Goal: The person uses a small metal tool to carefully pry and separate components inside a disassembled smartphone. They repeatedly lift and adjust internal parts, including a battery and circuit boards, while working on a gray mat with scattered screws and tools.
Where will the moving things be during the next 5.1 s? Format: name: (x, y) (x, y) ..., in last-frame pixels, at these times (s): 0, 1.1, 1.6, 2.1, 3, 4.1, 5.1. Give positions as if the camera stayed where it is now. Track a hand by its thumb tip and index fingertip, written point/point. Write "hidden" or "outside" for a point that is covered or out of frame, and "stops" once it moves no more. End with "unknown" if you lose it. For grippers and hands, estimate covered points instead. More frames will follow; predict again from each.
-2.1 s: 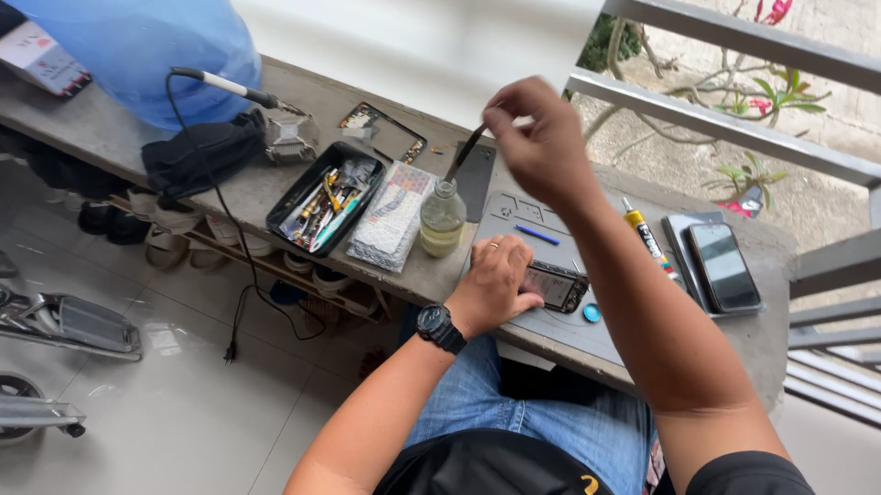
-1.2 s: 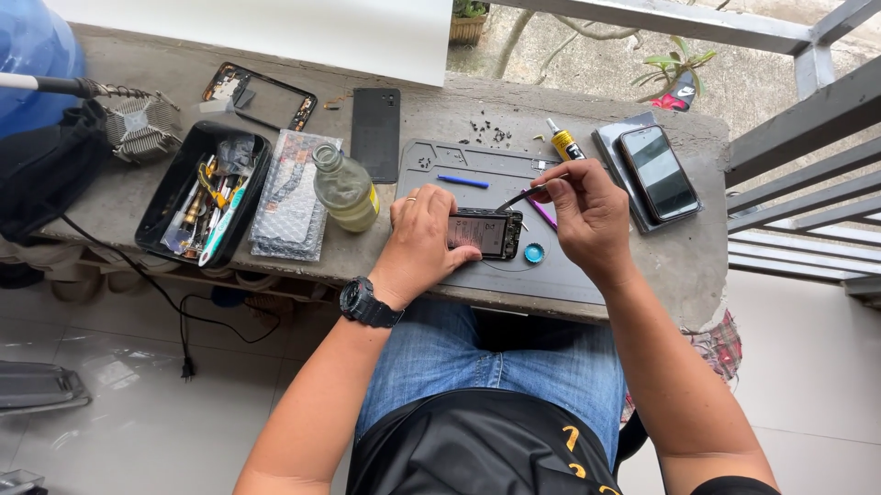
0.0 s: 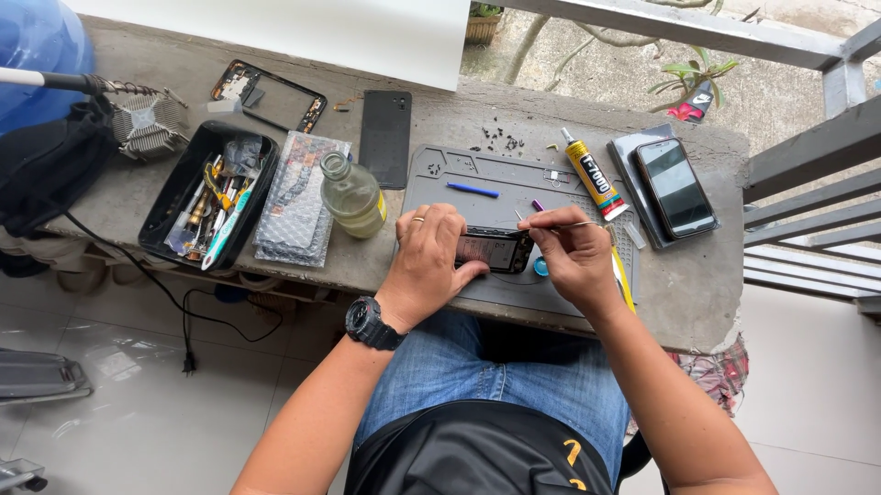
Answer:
thin flat metal pry tool: (555, 227) (546, 226) (537, 221) (550, 209) (548, 227) (551, 241) (497, 231)
left hand: (485, 273)/(459, 237) (483, 269)/(459, 239) (487, 269)/(461, 230) (487, 281)/(459, 208) (477, 245)/(463, 216) (466, 234)/(460, 230) (464, 226)/(458, 225)
right hand: (532, 229)/(530, 223) (527, 228)/(523, 224) (524, 219)/(521, 213) (531, 216)/(531, 209) (534, 225)/(535, 224) (527, 234)/(533, 238) (488, 229)/(493, 232)

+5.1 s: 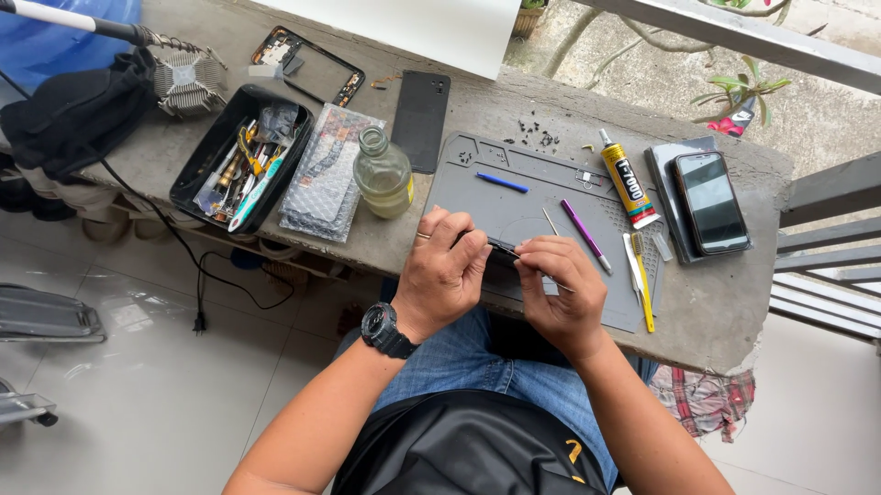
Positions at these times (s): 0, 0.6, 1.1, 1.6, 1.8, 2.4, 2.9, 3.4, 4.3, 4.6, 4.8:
thin flat metal pry tool: (526, 258) (541, 263) (529, 250) (547, 250) (550, 253) (522, 244) (551, 247) (541, 253) (530, 244) (560, 251) (547, 257)
right hand: (517, 255)/(522, 259) (520, 249)/(521, 253) (511, 244)/(514, 248) (521, 241)/(527, 246) (525, 242)/(530, 246) (510, 239)/(513, 243) (527, 236)/(534, 241) (519, 240)/(523, 245) (520, 236)/(524, 241) (532, 240)/(538, 244) (522, 243)/(526, 249)

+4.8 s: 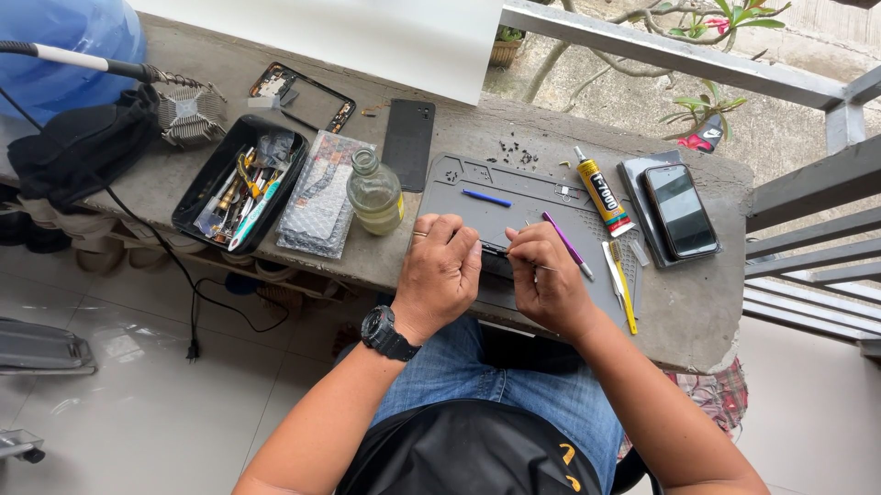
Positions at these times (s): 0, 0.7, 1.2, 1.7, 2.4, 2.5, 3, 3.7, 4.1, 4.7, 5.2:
thin flat metal pry tool: (531, 263) (526, 260) (523, 258) (524, 257) (502, 249) (500, 249) (500, 244) (498, 239) (500, 244) (433, 113) (390, 119)
left hand: (475, 244)/(472, 248) (475, 244)/(473, 251) (473, 242)/(472, 250) (472, 245)/(473, 248) (451, 253)/(460, 236) (451, 255)/(460, 237) (473, 261)/(471, 246) (455, 254)/(473, 249) (458, 255)/(471, 252) (458, 247)/(469, 243) (457, 245)/(469, 238)
right hand: (507, 250)/(511, 255) (502, 251)/(505, 255) (500, 249)/(503, 253) (500, 248)/(506, 250) (488, 242)/(489, 245) (487, 241)/(488, 244) (486, 242)/(486, 242) (485, 237)/(481, 241) (487, 241)/(481, 244) (468, 91)/(445, 96) (412, 99)/(411, 96)

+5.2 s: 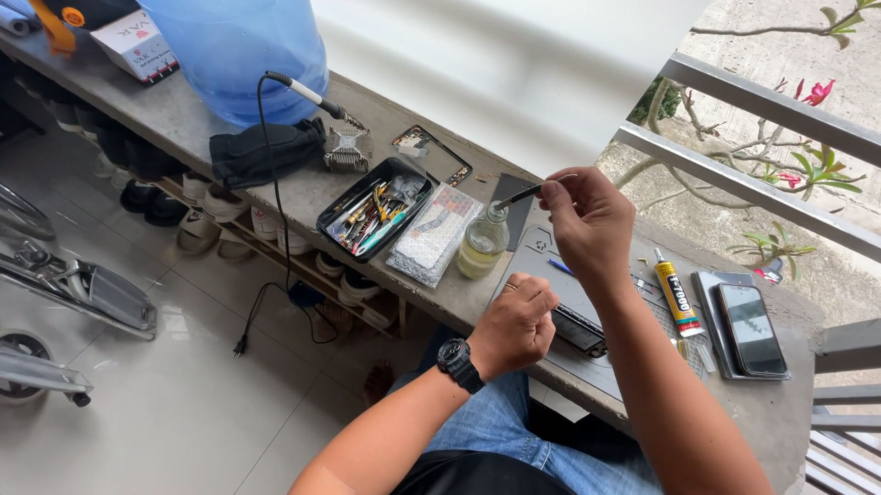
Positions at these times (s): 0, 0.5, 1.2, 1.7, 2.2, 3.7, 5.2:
disassembled black smartphone: (566, 325) (568, 328) (572, 332) (579, 339) (576, 352) stops
thin flat metal pry tool: (526, 194) (510, 206) (506, 223) (630, 243) (645, 342) (684, 306) (524, 212)
left hand: (541, 313)/(554, 309) (544, 318)/(558, 313) (547, 323)/(561, 319) (567, 366)/(564, 313) (561, 379)/(561, 322) stops
right hand: (549, 184)/(549, 181) (526, 193)/(521, 196) (527, 192)/(523, 194) (702, 232)/(699, 234) (684, 342)/(678, 343) (714, 305)/(705, 297) (559, 182)/(557, 176)

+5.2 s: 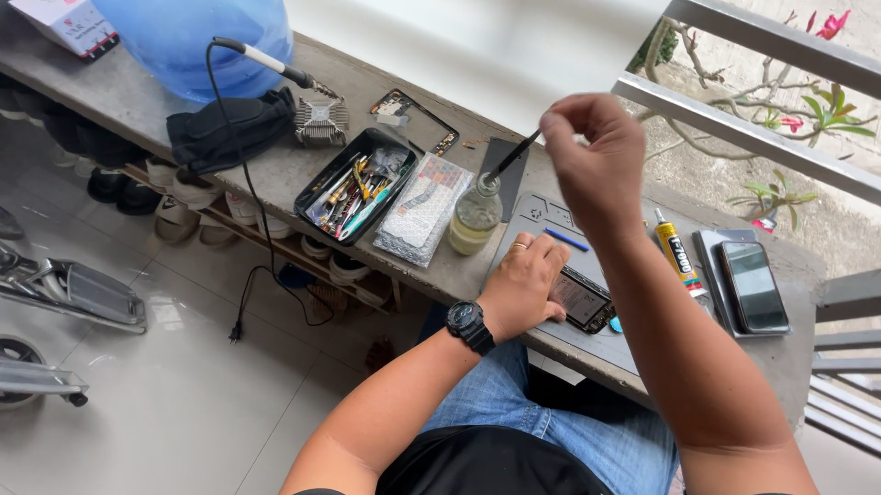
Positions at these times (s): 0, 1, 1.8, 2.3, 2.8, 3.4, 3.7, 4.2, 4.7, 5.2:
disassembled black smartphone: (571, 296) (575, 308) (575, 308) (577, 307) (575, 306) (574, 306) (572, 308) (575, 319) stops
thin flat metal pry tool: (516, 153) (662, 303) (639, 295) (639, 297) (601, 159) (484, 207) (483, 208) (628, 243) (636, 311) (633, 313)
left hand: (560, 321)/(562, 265) (562, 337)/(559, 279) (563, 337)/(558, 281) (563, 335)/(559, 281) (563, 333)/(560, 269) (559, 334)/(562, 273) (559, 335)/(563, 273) (558, 345)/(559, 281) (558, 355)/(557, 294) (557, 355)/(556, 295)
right hand: (552, 117)/(550, 110) (715, 298)/(704, 296) (663, 284)/(654, 278) (659, 289)/(649, 284) (645, 129)/(672, 120) (497, 184)/(496, 178) (506, 174)/(503, 174) (697, 234)/(697, 234) (681, 307)/(676, 307) (667, 307)/(665, 307)

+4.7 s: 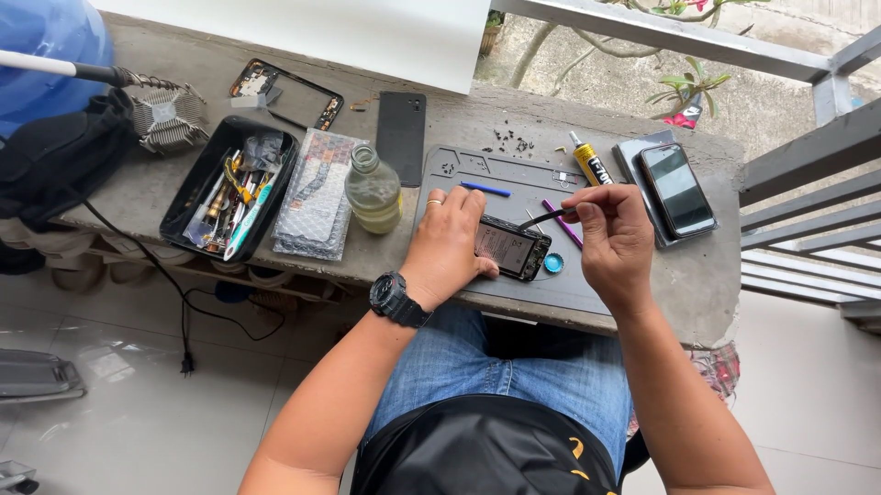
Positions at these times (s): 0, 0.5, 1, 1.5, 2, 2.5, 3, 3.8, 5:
thin flat metal pry tool: (549, 216) (548, 219) (537, 212) (540, 218) (556, 174) (377, 81) (357, 158) (538, 212) (539, 221)
right hand: (588, 200)/(584, 201) (577, 204)/(576, 205) (556, 190)/(552, 183) (543, 213)/(537, 210) (587, 162)/(587, 156) (407, 47)/(413, 51) (365, 129)/(356, 126) (583, 191)/(578, 196) (555, 208)/(552, 206)

